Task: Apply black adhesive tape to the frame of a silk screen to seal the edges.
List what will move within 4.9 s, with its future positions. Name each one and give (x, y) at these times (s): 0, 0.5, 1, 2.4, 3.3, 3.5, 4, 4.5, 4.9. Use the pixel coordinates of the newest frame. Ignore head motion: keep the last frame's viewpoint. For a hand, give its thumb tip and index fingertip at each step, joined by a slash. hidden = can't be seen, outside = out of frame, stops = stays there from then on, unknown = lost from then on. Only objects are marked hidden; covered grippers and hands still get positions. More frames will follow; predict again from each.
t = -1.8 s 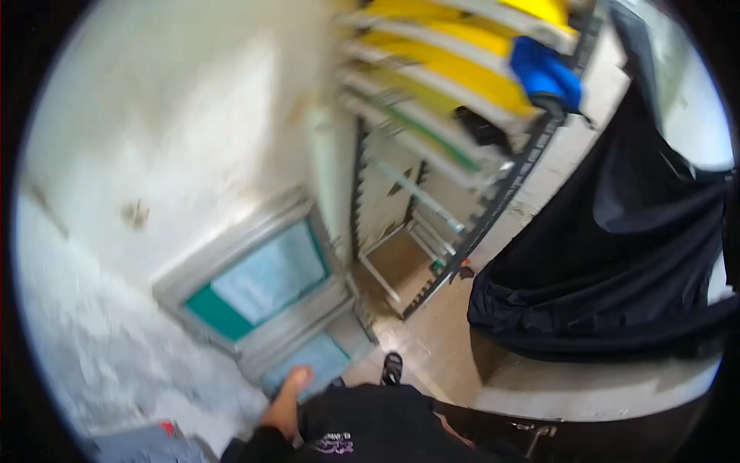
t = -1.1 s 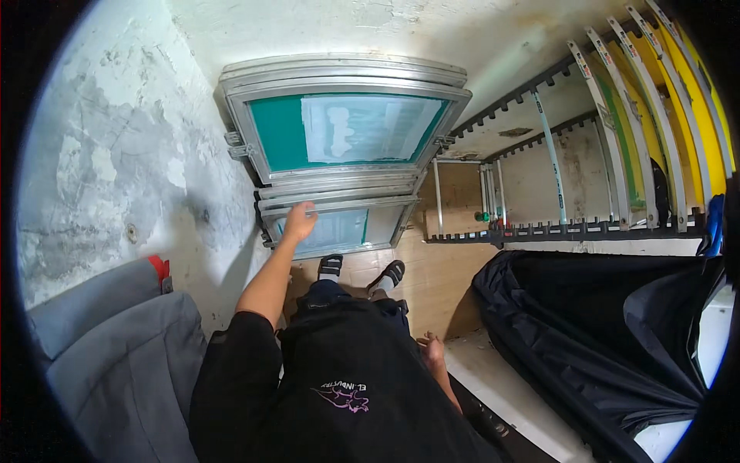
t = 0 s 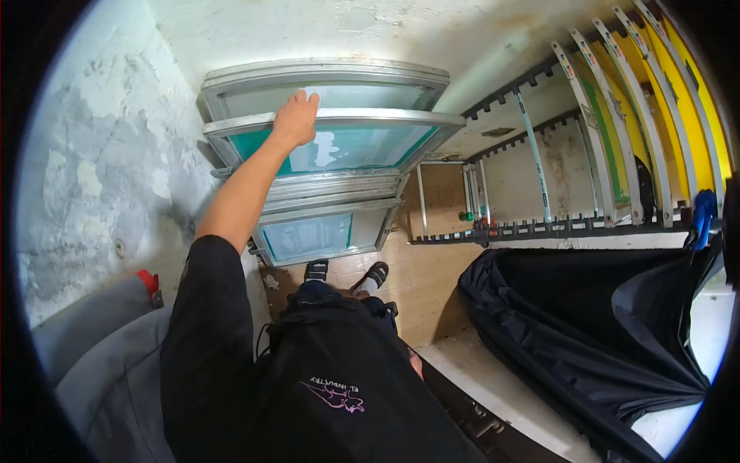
green silk screen with aluminium frame: (335, 145) (335, 164) (341, 170) (374, 153) (369, 299) (369, 298) (360, 245) (362, 262) (364, 262)
left hand: (306, 125)/(312, 106) (304, 157)/(311, 151) (311, 156)/(320, 146) (302, 275)/(288, 264) (263, 281)/(276, 265) (268, 281)/(272, 261) (257, 226)/(256, 212) (265, 245)/(275, 232) (265, 243)/(271, 230)
right hand: (405, 349)/(403, 352) (419, 328)/(415, 331) (440, 293)/(436, 294) (475, 205)/(450, 196) (448, 278)/(439, 280) (446, 275)/(434, 273) (454, 216)/(441, 211) (450, 222)/(432, 218) (449, 224)/(433, 222)

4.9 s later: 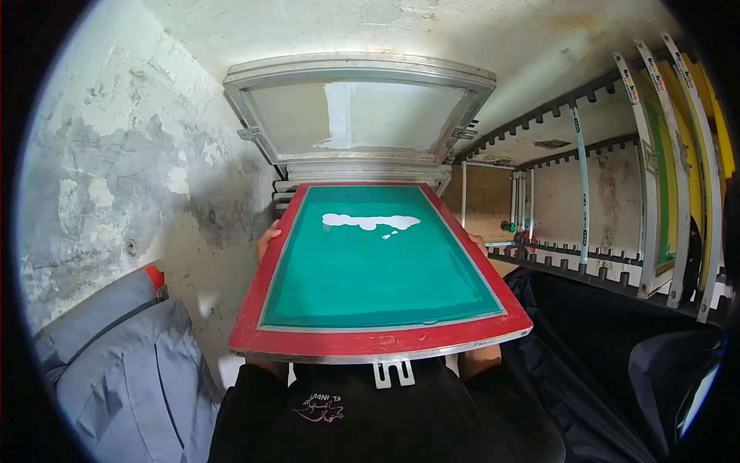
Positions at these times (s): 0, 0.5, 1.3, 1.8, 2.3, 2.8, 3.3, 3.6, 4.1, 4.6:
green silk screen with aluminium frame: (373, 259) (370, 256) (366, 211) (374, 188) (372, 188) (374, 185) (373, 187) (374, 190) (369, 190) (375, 198)
left hand: (277, 232)/(285, 219) (274, 232)/(286, 225) (184, 222)/(229, 201) (192, 205)/(237, 192) (197, 203)/(242, 187) (199, 201)/(239, 183) (199, 201)/(236, 184) (199, 202)/(235, 187) (196, 204)/(231, 189) (195, 202)/(216, 178)
right hand: (467, 239)/(451, 234) (464, 235)/(447, 230) (461, 195)/(442, 193) (408, 306)/(404, 303) (446, 373)/(440, 366) (434, 383)/(432, 369) (436, 383)/(434, 368) (447, 373)/(449, 368) (469, 361)/(465, 350) (527, 179)/(508, 178)

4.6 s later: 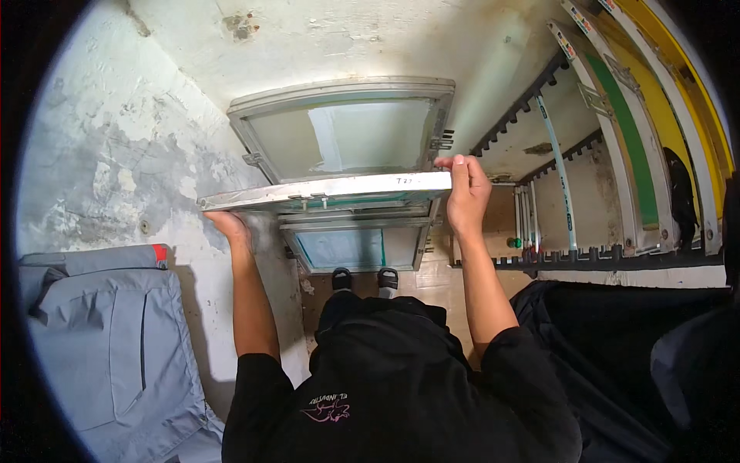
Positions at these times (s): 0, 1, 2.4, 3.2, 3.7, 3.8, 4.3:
green silk screen with aluminium frame: (333, 194) (346, 180) (346, 174) (342, 174) (340, 179) (342, 184) (331, 193)
black cloth rag: (681, 199) (681, 199) (681, 199) (683, 205) (534, 153) (466, 156) (341, 87)
left hand: (201, 206)/(219, 189) (211, 176)/(232, 163) (321, 149)/(313, 122) (315, 153)/(301, 130) (313, 160)/(299, 136) (315, 164)/(300, 140) (318, 182)/(302, 147)
right hand: (459, 156)/(445, 160) (478, 132)/(468, 148) (463, 124)/(456, 128) (649, 194)/(671, 192) (555, 153)/(574, 116) (494, 123)/(491, 84) outside

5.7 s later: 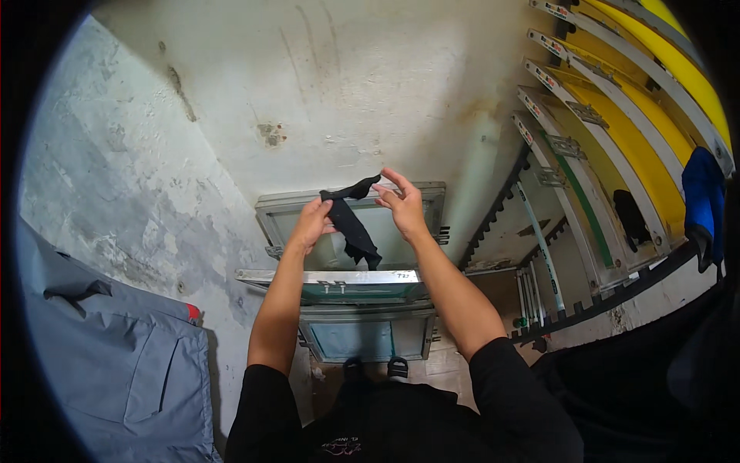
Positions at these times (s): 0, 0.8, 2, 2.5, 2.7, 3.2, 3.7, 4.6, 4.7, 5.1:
black cloth rag: (351, 220) (314, 218) (343, 211) (345, 213) (344, 212) (345, 218) (341, 212) (351, 216) (358, 217) (361, 217)
left hand: (331, 202)/(339, 202) (290, 184)/(300, 190) (320, 205)/(320, 184) (347, 209)/(349, 184) (339, 214)/(336, 171) (335, 212)/(335, 188) (331, 200)/(328, 191) (339, 214)/(343, 194) (347, 218)/(348, 198) (347, 201)/(348, 205)
right hand: (380, 190)/(382, 172) (343, 218)/(341, 216) (369, 216)/(378, 207) (353, 210)/(345, 209) (362, 205)/(357, 200) (358, 205)/(353, 200) (364, 202)/(356, 198) (363, 189)/(366, 193) (363, 189)/(368, 194) (361, 192)/(367, 199)

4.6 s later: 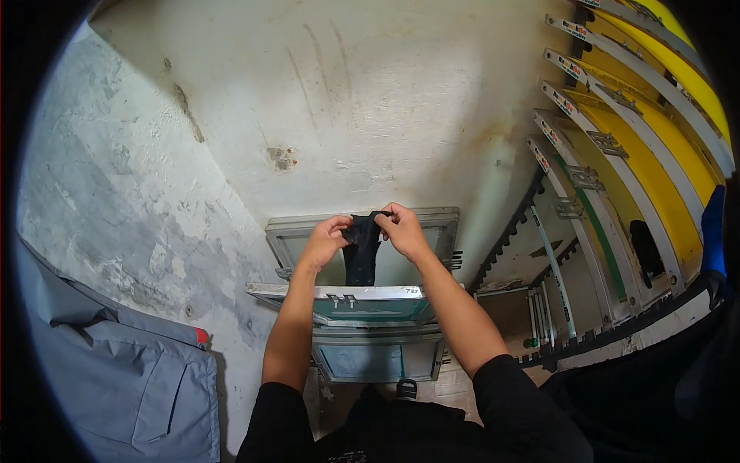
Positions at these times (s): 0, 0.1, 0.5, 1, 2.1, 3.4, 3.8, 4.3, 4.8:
black cloth rag: (362, 245) (369, 246) (372, 246) (365, 243) (364, 242) (369, 243) (370, 232) (365, 240) (374, 237)
left hand: (349, 242)/(353, 221) (358, 247)/(359, 226) (357, 230)/(358, 234) (344, 223)/(342, 220) (348, 224)/(349, 219) (351, 225)/(352, 218) (353, 221)/(349, 215) (348, 218)/(345, 212) (359, 224)/(359, 218)

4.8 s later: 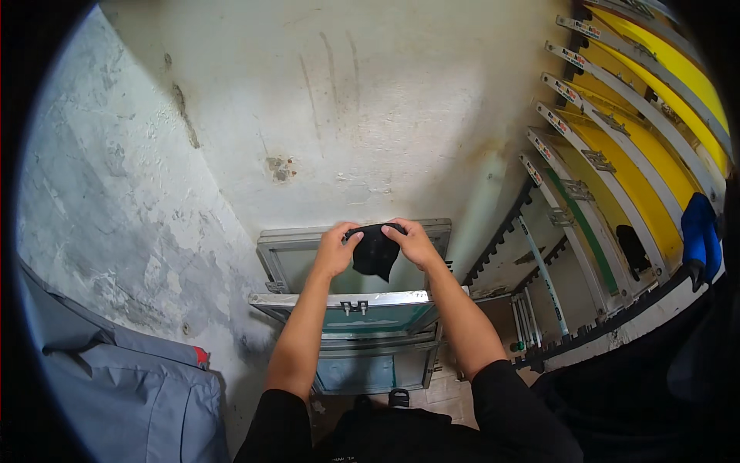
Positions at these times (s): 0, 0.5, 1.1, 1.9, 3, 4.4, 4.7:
black cloth rag: (375, 249) (370, 254) (370, 255) (365, 242) (372, 231) (377, 237) (377, 241)
left hand: (360, 236)/(359, 230) (353, 232)/(356, 231) (349, 236)/(347, 225) (349, 234)/(348, 225) (359, 228)/(354, 218) (376, 245)/(374, 228) (374, 248)/(373, 237)
right hand: (383, 229)/(381, 227) (384, 246)/(381, 233) (383, 228)/(380, 225) (379, 227)/(378, 223) (390, 225)/(388, 221) (393, 227)/(385, 226) (387, 235)/(382, 232)

